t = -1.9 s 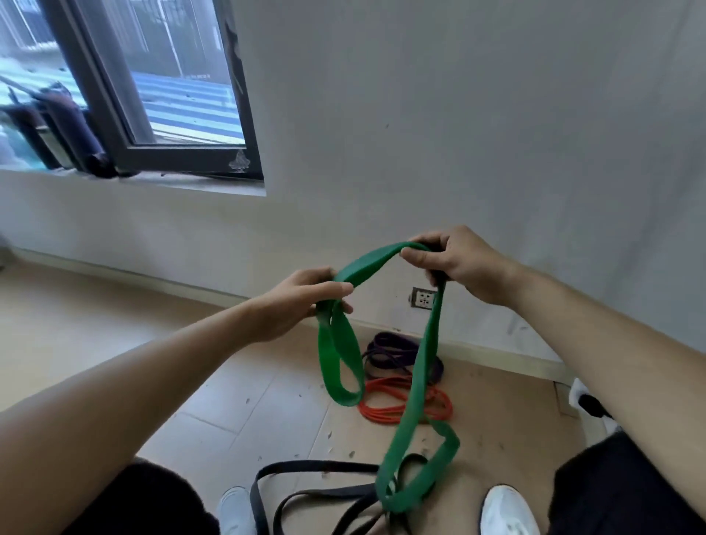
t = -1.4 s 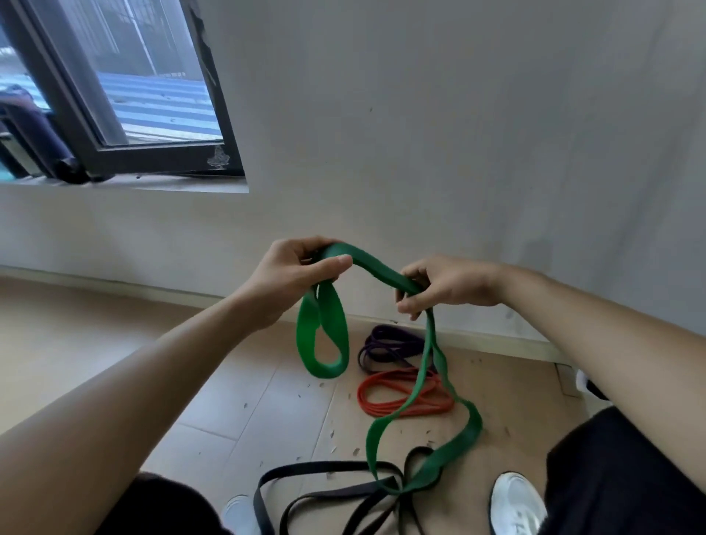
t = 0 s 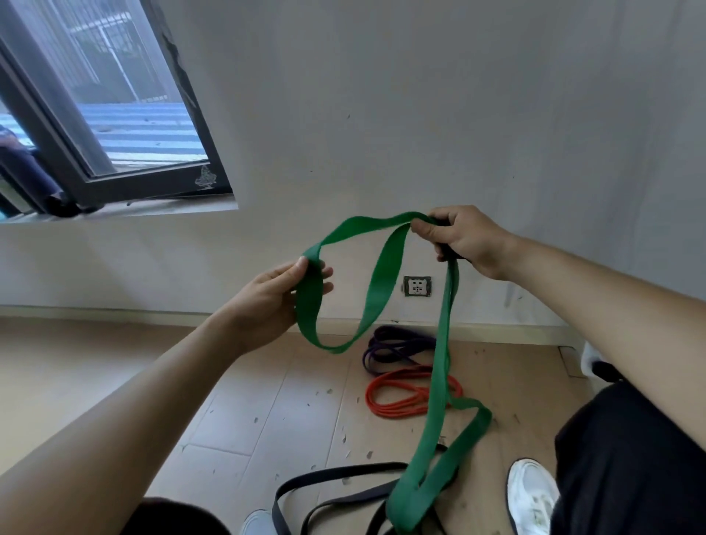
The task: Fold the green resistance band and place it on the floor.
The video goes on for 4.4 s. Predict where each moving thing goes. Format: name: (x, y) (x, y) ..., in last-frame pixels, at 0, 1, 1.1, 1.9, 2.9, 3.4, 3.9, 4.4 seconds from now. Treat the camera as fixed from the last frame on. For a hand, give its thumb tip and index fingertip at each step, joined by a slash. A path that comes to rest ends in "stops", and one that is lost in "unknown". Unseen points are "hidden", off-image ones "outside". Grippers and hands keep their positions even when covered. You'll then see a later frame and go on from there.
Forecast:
green resistance band: (448, 292) (412, 312) (412, 317) (369, 277) (348, 267) (342, 258) (332, 223) (341, 262)
left hand: (305, 266)/(328, 272) (331, 310)/(332, 287) (355, 302)/(351, 273) (311, 245)/(316, 247) (346, 283)/(347, 281) (310, 241)/(309, 246) (307, 282)/(312, 269) (347, 282)/(342, 261)
right hand: (412, 222)/(418, 236) (373, 276)/(369, 267) (364, 284)/(360, 273) (381, 314)/(378, 299) (347, 286)/(340, 259) (373, 314)/(371, 300) (355, 237)/(357, 220) (350, 291)/(342, 246)

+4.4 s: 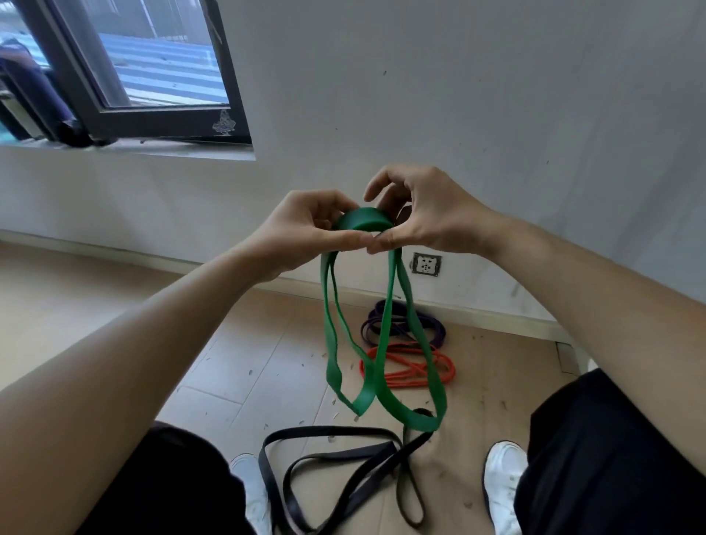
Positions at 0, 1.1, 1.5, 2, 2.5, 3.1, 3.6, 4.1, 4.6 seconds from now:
green resistance band: (364, 218) (369, 290) (377, 281) (403, 234) (377, 209) (363, 219) (370, 203) (358, 196) (362, 206)
left hand: (368, 239)/(364, 219) (358, 216)/(364, 203) (406, 267)/(397, 224) (412, 273)/(405, 259) (388, 221)/(377, 213) (372, 240)/(362, 213) (361, 240)/(361, 226) (363, 209)/(362, 193) (371, 221)/(368, 196)
right hand: (370, 250)/(367, 202) (367, 206)/(347, 183) (404, 175)/(392, 163) (505, 119)/(498, 108) (479, 249)/(473, 240) (378, 236)/(368, 218) (417, 199)/(409, 187) (386, 255)/(383, 239) (368, 227)/(364, 190)

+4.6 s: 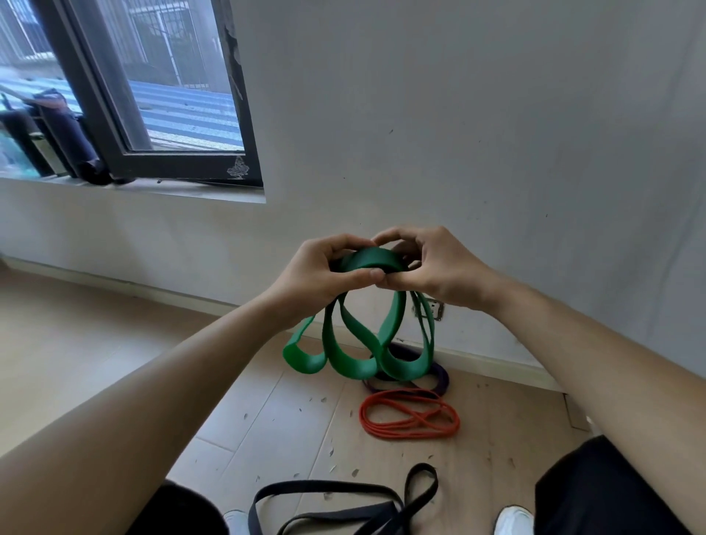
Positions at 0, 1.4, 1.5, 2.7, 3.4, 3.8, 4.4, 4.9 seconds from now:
green resistance band: (370, 260) (428, 269) (427, 269) (376, 274) (376, 359) (372, 396) (356, 450) (360, 444)
left hand: (378, 276)/(375, 250) (477, 320)/(390, 233) (486, 319)/(386, 231) (377, 278)/(382, 261) (384, 385)/(384, 343) (347, 410)/(351, 393) (329, 462)/(340, 439) (332, 476)/(333, 424)
right hand: (375, 282)/(371, 245) (412, 226)/(420, 208) (415, 223)/(423, 204) (453, 290)/(440, 238) (420, 365)/(407, 349) (403, 408)/(394, 393) (373, 470)/(378, 443) (390, 488)/(396, 432)

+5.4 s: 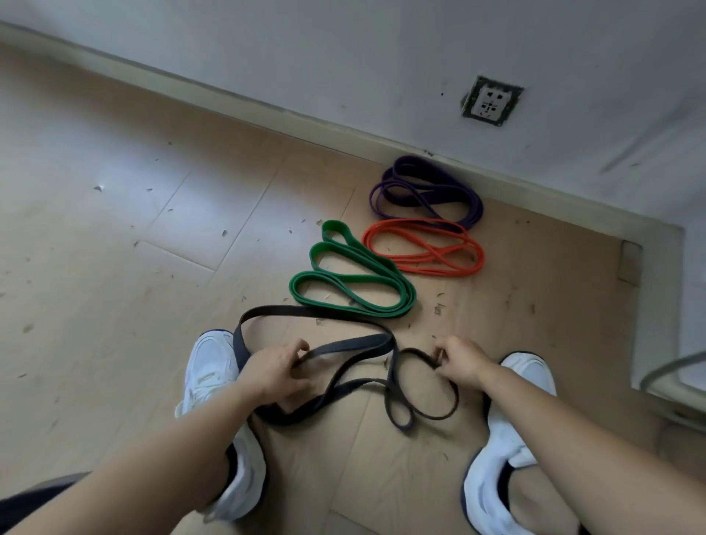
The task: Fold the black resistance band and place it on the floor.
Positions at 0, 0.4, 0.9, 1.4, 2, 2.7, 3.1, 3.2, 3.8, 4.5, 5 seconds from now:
black resistance band: (344, 362) (356, 391) (384, 475) hidden hidden (549, 259) (520, 351) (526, 352) (682, 234) (705, 216) (593, 202)
left hand: (312, 381)/(305, 352) (346, 385)/(333, 376) (355, 274)/(333, 281) unknown
right hand: (442, 374)/(438, 369) (412, 363)/(395, 338) (401, 354)/(394, 337) unknown

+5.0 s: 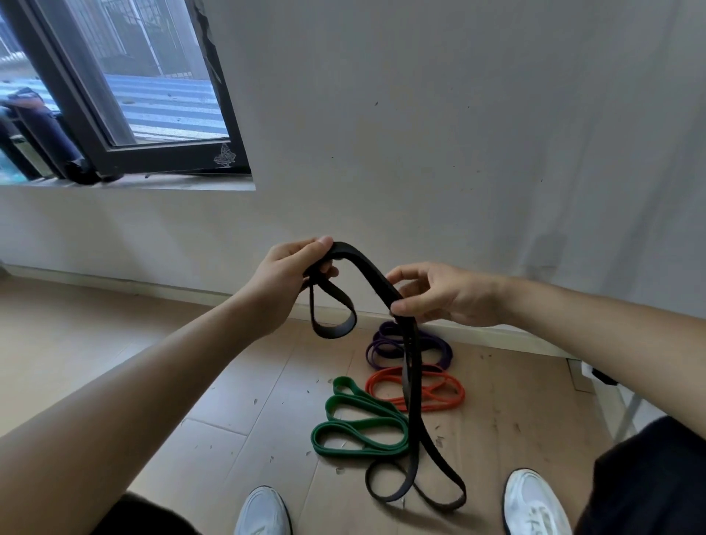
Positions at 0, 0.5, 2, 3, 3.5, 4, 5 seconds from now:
black resistance band: (409, 336) (414, 276) (378, 268) (369, 261) (357, 254) (312, 244) (348, 254)
left hand: (328, 240)/(338, 261) (318, 300)/(316, 311) (370, 288)/(363, 291) (359, 286)/(360, 281) (339, 219)/(337, 228) (286, 215)/(291, 223) (337, 247)/(337, 257)
right hand: (395, 315)/(381, 300) (410, 289)/(406, 290) (387, 289)/(387, 289) (389, 277)/(379, 273) (402, 333)/(400, 329) (417, 333)/(417, 327) (343, 290)/(347, 287)

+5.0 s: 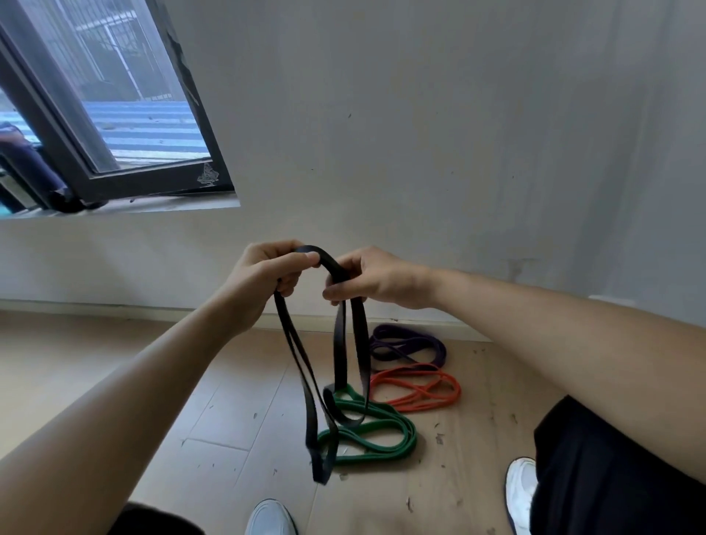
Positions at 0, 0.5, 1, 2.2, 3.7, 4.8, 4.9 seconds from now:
black resistance band: (329, 263) (304, 259) (328, 270) (285, 241) (312, 266) (345, 226) (334, 222)
left hand: (316, 257)/(318, 266) (270, 252)/(271, 263) (341, 282)/(333, 289) (249, 216)/(259, 232) (337, 255)/(334, 277) (334, 277)/(341, 267) (323, 255)/(330, 246)
right hand: (327, 297)/(331, 294) (382, 311)/(384, 310) (362, 300)/(360, 301) (400, 259)/(393, 267) (331, 281)/(325, 277) (409, 209)/(406, 208) (416, 244)/(410, 236)

